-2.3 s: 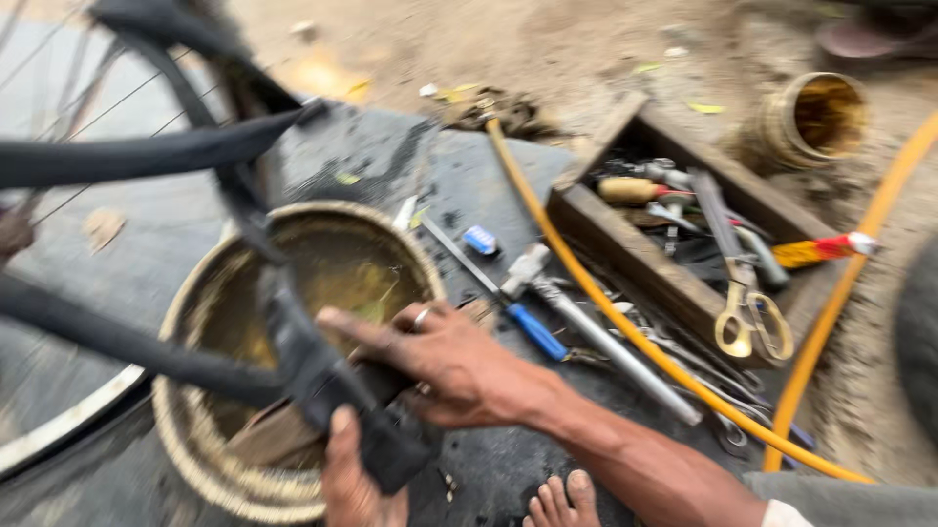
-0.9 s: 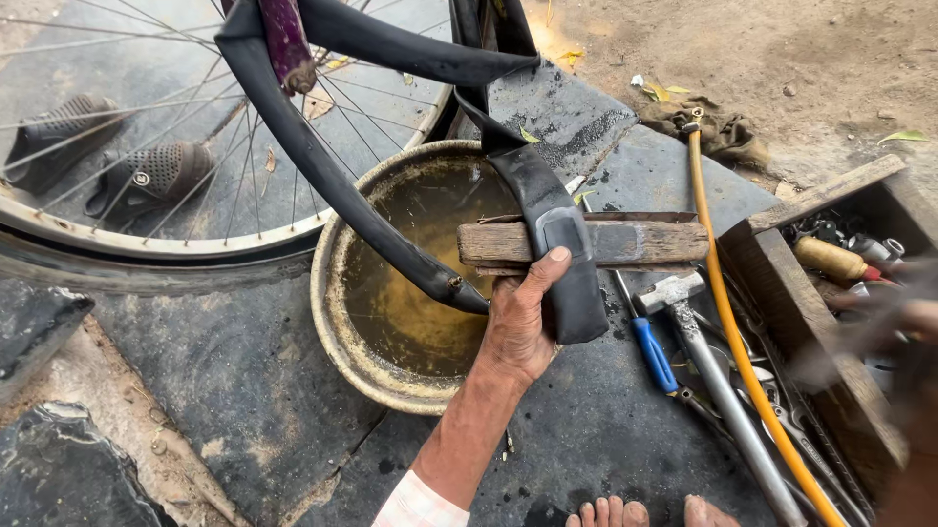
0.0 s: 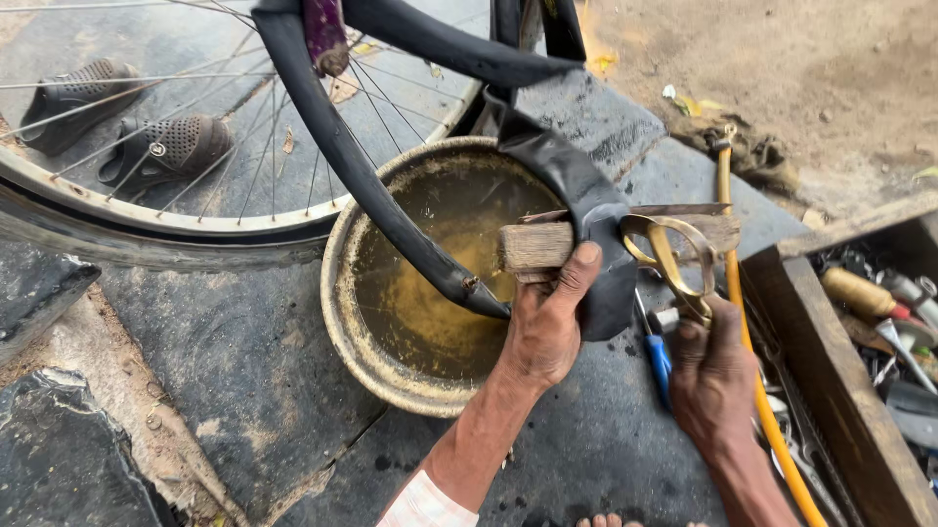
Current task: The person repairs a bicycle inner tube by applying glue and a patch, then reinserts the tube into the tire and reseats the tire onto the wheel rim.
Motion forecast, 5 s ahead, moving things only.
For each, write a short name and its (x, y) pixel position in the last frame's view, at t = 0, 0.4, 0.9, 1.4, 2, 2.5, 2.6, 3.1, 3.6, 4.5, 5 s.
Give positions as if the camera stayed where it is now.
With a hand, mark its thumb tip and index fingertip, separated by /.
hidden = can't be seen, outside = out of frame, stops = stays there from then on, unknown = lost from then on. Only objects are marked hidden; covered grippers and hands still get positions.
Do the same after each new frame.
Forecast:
black rubber inner tube: (583, 198) (584, 197) (556, 212) (573, 203) (562, 209) (562, 210) (561, 214) (564, 213) (546, 216) (563, 227) (557, 208)
wooden block with sandpaper: (616, 239) (619, 241) (594, 243) (624, 240) (604, 244) (609, 248) (607, 251) (612, 248) (598, 256) (601, 253) (594, 239)
brass-handled scissors: (689, 290) (663, 285) (743, 289) (679, 308) (868, 334) (643, 281) (717, 259) (750, 344) (647, 277) (660, 299) (892, 401)
left hand: (589, 252)/(595, 238) (579, 261)/(590, 239) (560, 250)/(577, 259) (565, 258)/(579, 237) (555, 263)/(579, 266) (554, 269)/(580, 259) (556, 265)/(578, 263) (550, 270)/(571, 255) (549, 270)/(569, 265) (534, 257)/(558, 248) (562, 265)/(562, 238)
right hand: (687, 322)/(695, 311) (677, 298)/(679, 291) (732, 326)/(718, 312) (698, 318)/(687, 310) (762, 351)/(729, 325) (662, 331)/(676, 314) (712, 323)/(714, 316) (689, 318)/(693, 303) (670, 319)/(668, 320) (608, 335)/(652, 319) (727, 324)/(726, 309)

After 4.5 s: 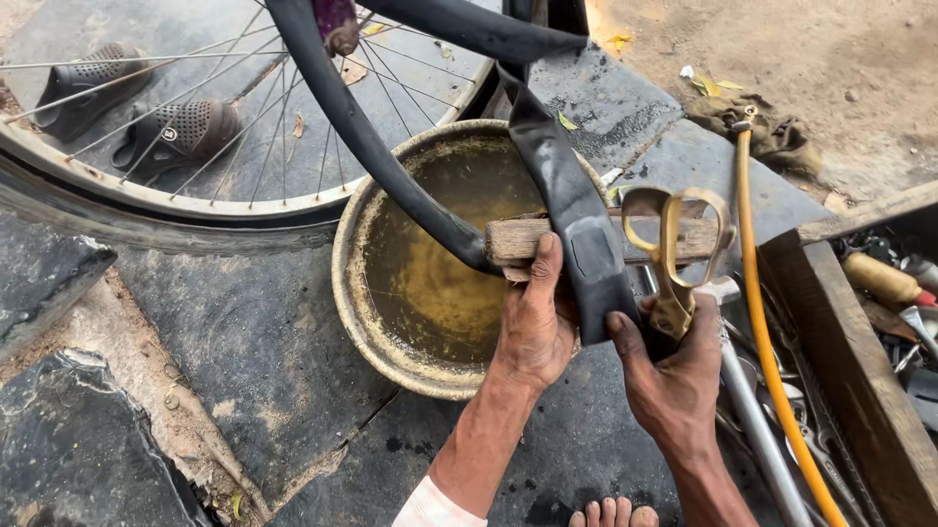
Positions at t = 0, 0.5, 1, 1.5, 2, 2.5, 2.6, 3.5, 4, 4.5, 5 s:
black rubber inner tube: (575, 212) (569, 193) (584, 197) (579, 203) (585, 194) (585, 186) (582, 205) (594, 196) (583, 198) (594, 203) (588, 199)
wooden block with sandpaper: (613, 239) (605, 225) (626, 223) (616, 223) (627, 221) (625, 225) (618, 226) (631, 227) (620, 231) (625, 235) (628, 233)
brass-handled scissors: (671, 285) (907, 390) (694, 305) (679, 248) (834, 340) (659, 275) (686, 242) (789, 326) (669, 263) (753, 288) (729, 307)
left hand: (544, 243)/(569, 234) (573, 250)/(572, 224) (576, 249)/(581, 251) (575, 257)/(587, 250) (585, 260)/(591, 281) (582, 268)/(594, 267) (581, 256)/(589, 269) (573, 260)/(583, 263) (582, 260)/(578, 294) (577, 264)/(590, 268) (574, 262)/(572, 285)
right hand: (618, 321)/(663, 306) (739, 312)/(738, 297) (697, 318)/(694, 325) (694, 305)/(701, 293) (743, 311)/(734, 292) (664, 308)/(681, 292) (698, 304)/(709, 293) (697, 303)/(723, 275) (671, 305)/(697, 295) (723, 308)/(746, 298) (680, 305)/(706, 290)

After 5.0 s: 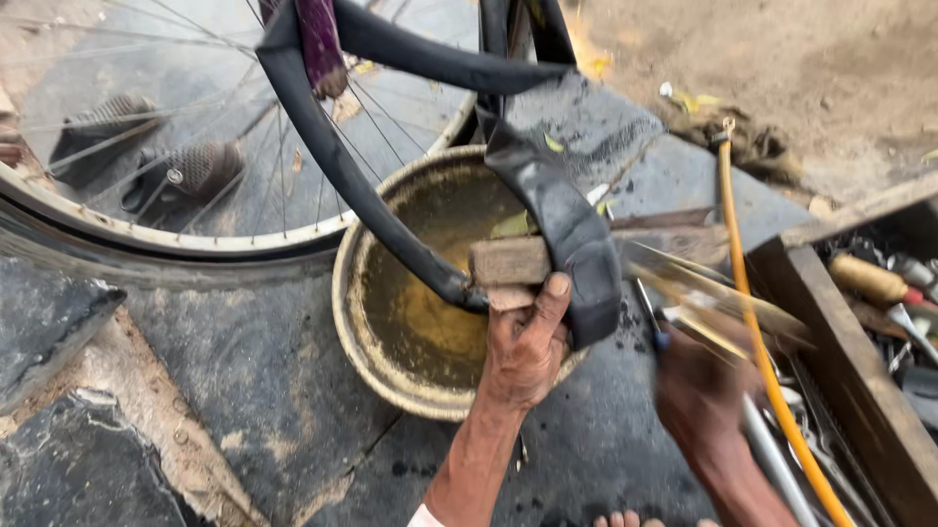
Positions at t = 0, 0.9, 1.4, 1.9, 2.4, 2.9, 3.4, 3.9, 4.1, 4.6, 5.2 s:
black rubber inner tube: (569, 222) (553, 222) (555, 221) (556, 218) (557, 213) (555, 215) (552, 217) (564, 212) (554, 223) (556, 223) (500, 272)
wooden block with sandpaper: (608, 253) (590, 254) (589, 267) (588, 258) (592, 250) (589, 252) (593, 253) (597, 255) (587, 261) (592, 259) (564, 324)
brass-handled scissors: (711, 319) (656, 288) (659, 269) (855, 366) (768, 332) (636, 274) (685, 280) (639, 298) (719, 267) (656, 297) (610, 270)
left hand: (559, 283)/(559, 305) (543, 276)/(553, 279) (538, 286)/(550, 269) (557, 282)/(553, 258) (553, 276)/(551, 256) (555, 281)/(557, 269) (547, 278)/(548, 264) (552, 282)/(553, 283) (550, 282)/(552, 288) (545, 280)/(548, 270) (475, 313)/(477, 287)
right hand: (665, 319)/(688, 303) (644, 322)/(665, 317) (604, 312)/(642, 288) (788, 340)/(818, 325) (690, 309)/(695, 290) (649, 316)/(666, 303) (672, 320)/(683, 317) (640, 333)/(656, 315) (687, 310)/(707, 309) (637, 310)/(660, 302) (612, 343)/(638, 300)

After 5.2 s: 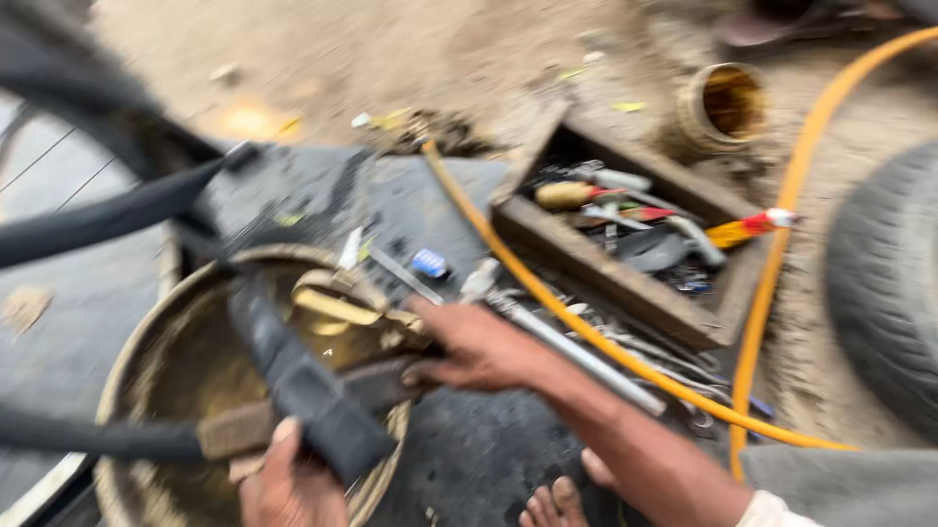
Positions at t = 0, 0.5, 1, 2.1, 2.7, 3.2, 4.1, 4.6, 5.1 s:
black rubber inner tube: (293, 373) (275, 366) (281, 377) (305, 388) (301, 401) (201, 419) outside outside outside
wooden block with sandpaper: (359, 392) (528, 190) (552, 198) stops
brass-handled scissors: (374, 315) (621, 198) (666, 209) hidden hidden hidden hidden (659, 217) (659, 217)
round metal water basin: (252, 403) (252, 403) (252, 403) (252, 403) (252, 403) (252, 403) (252, 403) (271, 389) (290, 376)
left hand: (288, 433)/(284, 400) (289, 401)/(323, 394) (272, 426)/(296, 397) (360, 428)/(342, 396) (347, 433)/(363, 414) (272, 497)/(295, 448) outside unknown
right hand: (415, 375)/(414, 322) (576, 216)/(597, 196) (645, 211)/(679, 188) (280, 360)/(308, 368) (290, 376)/(314, 380) (250, 319)/(280, 305) (434, 353)/(434, 321) unknown

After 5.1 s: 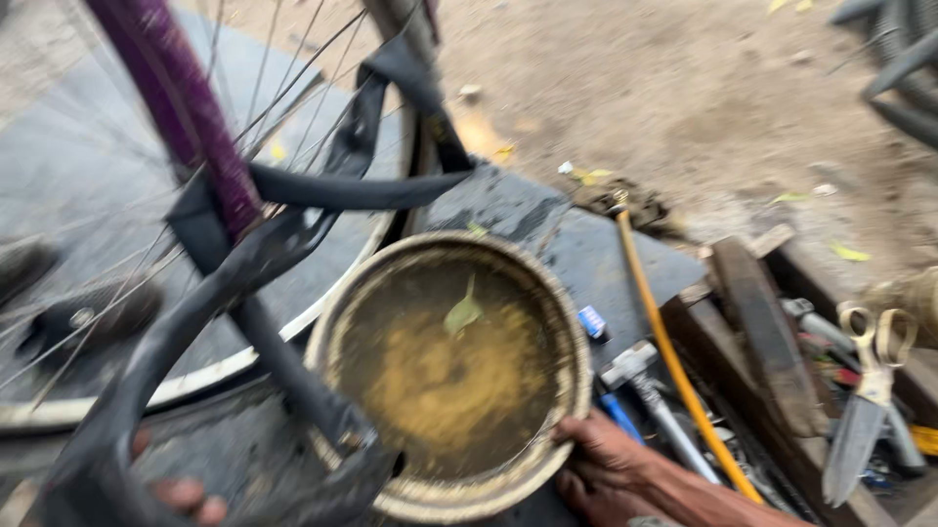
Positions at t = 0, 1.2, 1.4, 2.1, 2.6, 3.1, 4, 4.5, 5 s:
black rubber inner tube: (227, 278) hidden hidden (283, 464) (455, 343) (485, 347) (262, 471) (275, 399) (196, 401)
round metal water basin: (450, 375) (622, 99) (613, 100) (526, 98) stops
right hand: (557, 435)/(537, 415) (623, 167)/(630, 158) (616, 142)/(618, 132) (501, 235)/(492, 217) (491, 405)/(478, 444) (554, 435)/(511, 443) (408, 204)/(408, 161) (415, 162)/(419, 146) (482, 139)/(488, 128)

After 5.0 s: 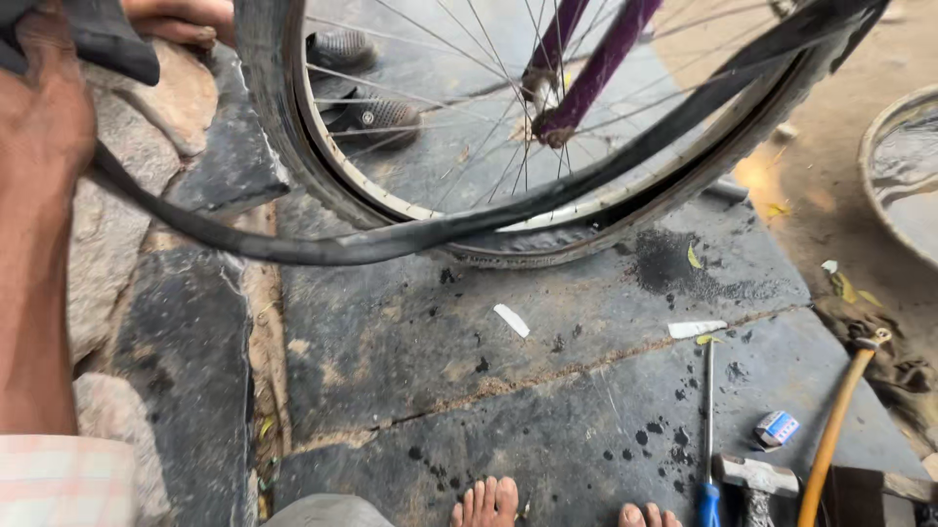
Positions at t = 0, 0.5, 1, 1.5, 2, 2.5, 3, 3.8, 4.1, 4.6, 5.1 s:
black rubber inner tube: (432, 231) (456, 232) (452, 235) (473, 229) (475, 223) (460, 224) (433, 221) (492, 234) (479, 235) (479, 238) (476, 242)
bicycle wheel with black tire: (542, 102) (542, 102) (535, 126) (528, 139) (520, 148) (520, 149) (507, 154) (509, 159) (509, 162) (505, 161) (505, 154)
left hand: (75, 25)/(73, 51) (261, 82)/(204, 34) (292, 110)/(236, 74) (313, 95)/(284, 83) (314, 79)/(197, 57) (278, 103)/(187, 52) (281, 111)/(194, 41) (273, 117)/(184, 44) (266, 119)/(178, 46) (290, 131)/(201, 66) (284, 127)/(213, 80)
right hand: (786, 186)/(799, 179) (776, 202)/(785, 197) (521, 239)/(521, 244) (407, 247)/(423, 221) (385, 295)/(396, 257) (300, 226)/(321, 197) (482, 282)/(479, 267) (404, 229)/(421, 209) (377, 236)/(369, 206) (391, 220)/(383, 212) (373, 225)/(348, 207)

